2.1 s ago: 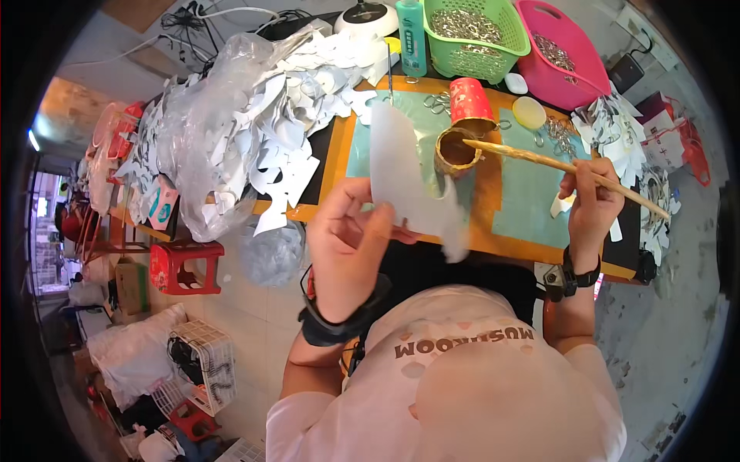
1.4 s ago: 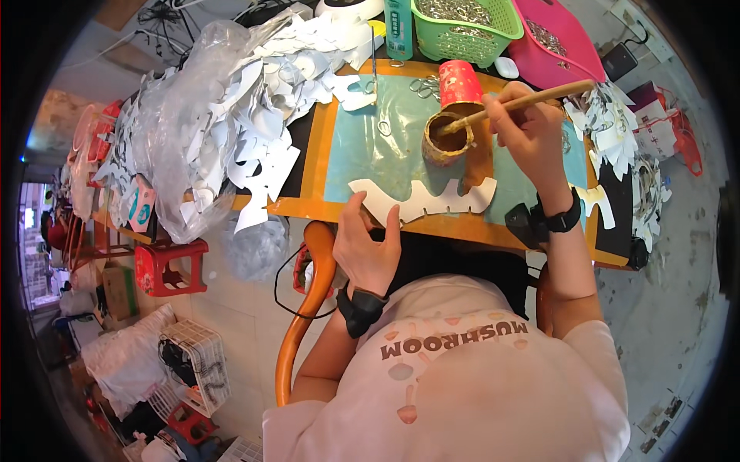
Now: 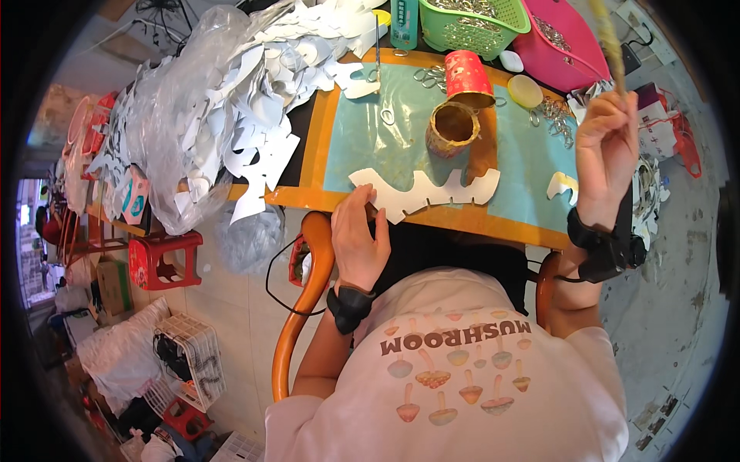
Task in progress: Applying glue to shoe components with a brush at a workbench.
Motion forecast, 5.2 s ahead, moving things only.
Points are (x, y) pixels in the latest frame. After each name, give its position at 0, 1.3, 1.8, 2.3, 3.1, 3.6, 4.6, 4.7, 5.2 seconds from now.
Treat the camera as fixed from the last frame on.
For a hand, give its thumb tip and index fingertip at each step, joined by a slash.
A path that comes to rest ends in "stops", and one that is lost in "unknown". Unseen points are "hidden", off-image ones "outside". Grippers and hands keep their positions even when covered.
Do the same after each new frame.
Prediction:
long wooden glue brush: (614, 55) (504, 203) (535, 201) (586, 199) (532, 106) (544, 136) (526, 209) (527, 208) (536, 204)
right hand: (636, 102)/(626, 100) (507, 190)/(510, 200) (541, 187)/(543, 203) (603, 191)/(599, 202) (502, 100)/(506, 114) (572, 119)/(571, 128) (542, 207)/(536, 202) (542, 207)/(537, 202) (550, 205)/(559, 191)

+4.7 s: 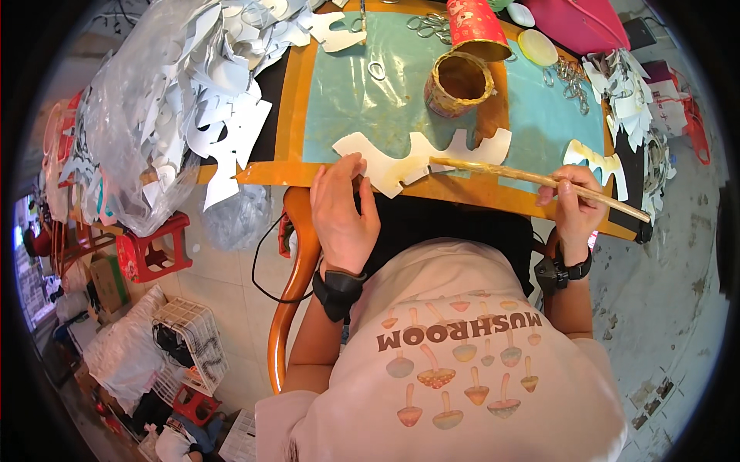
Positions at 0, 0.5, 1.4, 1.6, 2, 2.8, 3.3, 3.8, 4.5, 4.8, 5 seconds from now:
long wooden glue brush: (543, 180) (553, 176) (558, 177) (576, 184) (598, 188) (572, 191) (581, 188) (599, 167) (594, 172) (585, 173) (605, 180)
right hand: (561, 181)/(555, 174) (570, 179)/(580, 163) (575, 180)/(580, 178) (595, 186)/(599, 183) (609, 187)/(613, 186) (571, 187)/(579, 186) (587, 184)/(594, 185) (614, 164)/(618, 165) (593, 163)/(600, 168) (584, 165)/(590, 170) (607, 169)/(612, 174)

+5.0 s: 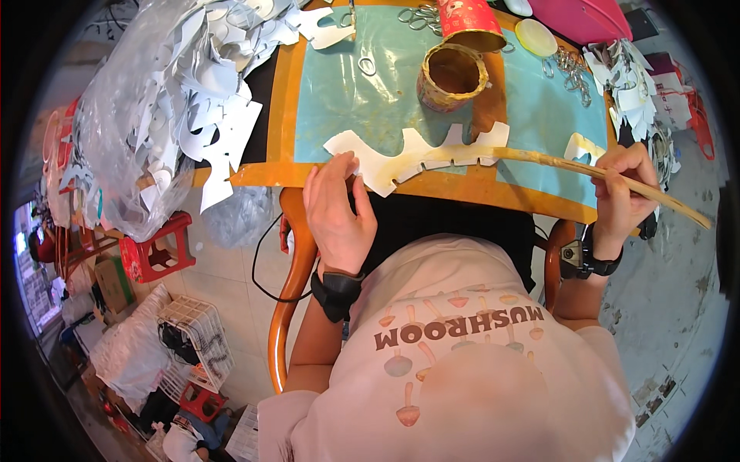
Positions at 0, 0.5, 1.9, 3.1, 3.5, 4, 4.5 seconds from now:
long wooden glue brush: (607, 176) (634, 166) (537, 191) (520, 174) (525, 177) (537, 189) (539, 194)
right hand: (609, 165)/(614, 170) (649, 171)/(649, 174) (556, 190)/(564, 186) (531, 171)/(541, 168) (534, 174)/(541, 174) (536, 190)/(543, 187) (538, 194)/(546, 189)

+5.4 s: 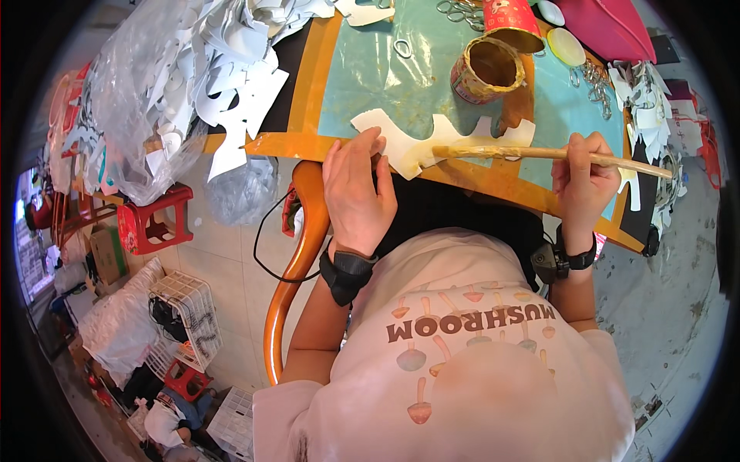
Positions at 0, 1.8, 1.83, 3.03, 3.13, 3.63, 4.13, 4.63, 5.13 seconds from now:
long wooden glue brush: (557, 154) (575, 154) (573, 153) (572, 168) (580, 171) (609, 84) (610, 112) (688, 145) (575, 174)
right hand: (577, 135)/(578, 163) (595, 135)/(590, 165) (595, 134)/(590, 165) (590, 154)/(588, 180) (598, 157)/(596, 183) (591, 62)/(592, 81) (643, 106)/(638, 132) (690, 190)/(676, 193) (594, 165)/(589, 179)

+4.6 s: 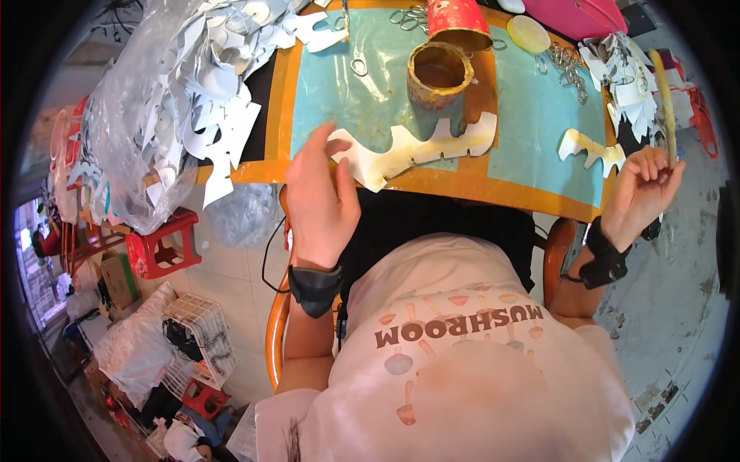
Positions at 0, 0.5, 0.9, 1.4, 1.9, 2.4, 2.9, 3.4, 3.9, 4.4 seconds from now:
long wooden glue brush: (669, 113) (546, 165) (539, 168) (569, 166) (560, 163) (564, 168) (544, 164) (559, 165) (567, 166) (577, 170)
left hand: (340, 164)/(332, 126) (377, 154)/(395, 112) (377, 151)/(394, 110) stops
right hand: (678, 162)/(662, 168) (564, 152)/(562, 168) (554, 156)/(553, 167) (584, 154)/(584, 170) (577, 149)/(578, 170) (586, 168)/(589, 166) (562, 164)/(568, 164) (579, 165)/(583, 167) (586, 166)/(590, 167) (594, 164)/(598, 170)

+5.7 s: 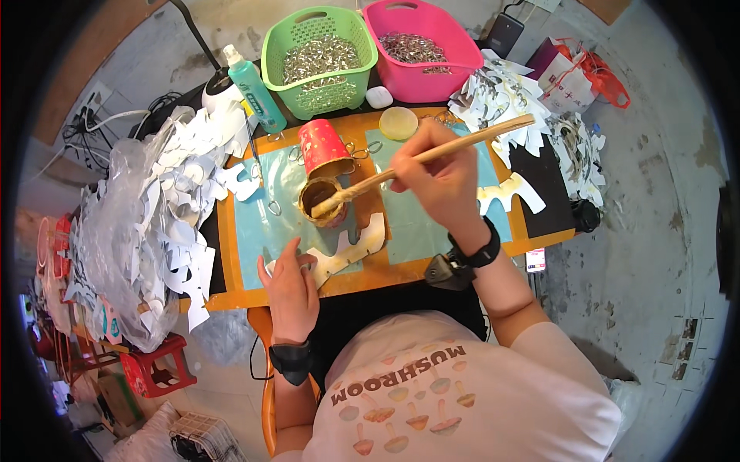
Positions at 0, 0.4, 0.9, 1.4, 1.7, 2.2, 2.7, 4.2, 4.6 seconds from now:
long wooden glue brush: (422, 157) (487, 168) (468, 198) (460, 220) (468, 217) (465, 219) (447, 186) (376, 187) (376, 187)
left hand: (303, 273)/(300, 241) (303, 271)/(299, 241) (303, 273)/(301, 240) (304, 271)/(303, 239) (304, 271)/(302, 239) (304, 271)/(302, 238) (311, 271)/(305, 237) (479, 248)/(483, 231) (480, 241)/(480, 225)
right hand: (395, 160)/(406, 165) (504, 161)/(507, 163) (503, 191)/(504, 183) (474, 203)/(481, 215) (480, 197)/(486, 213) (477, 197)/(485, 212) (465, 177)/(467, 180) (566, 90)/(561, 88) (573, 90)/(570, 88)

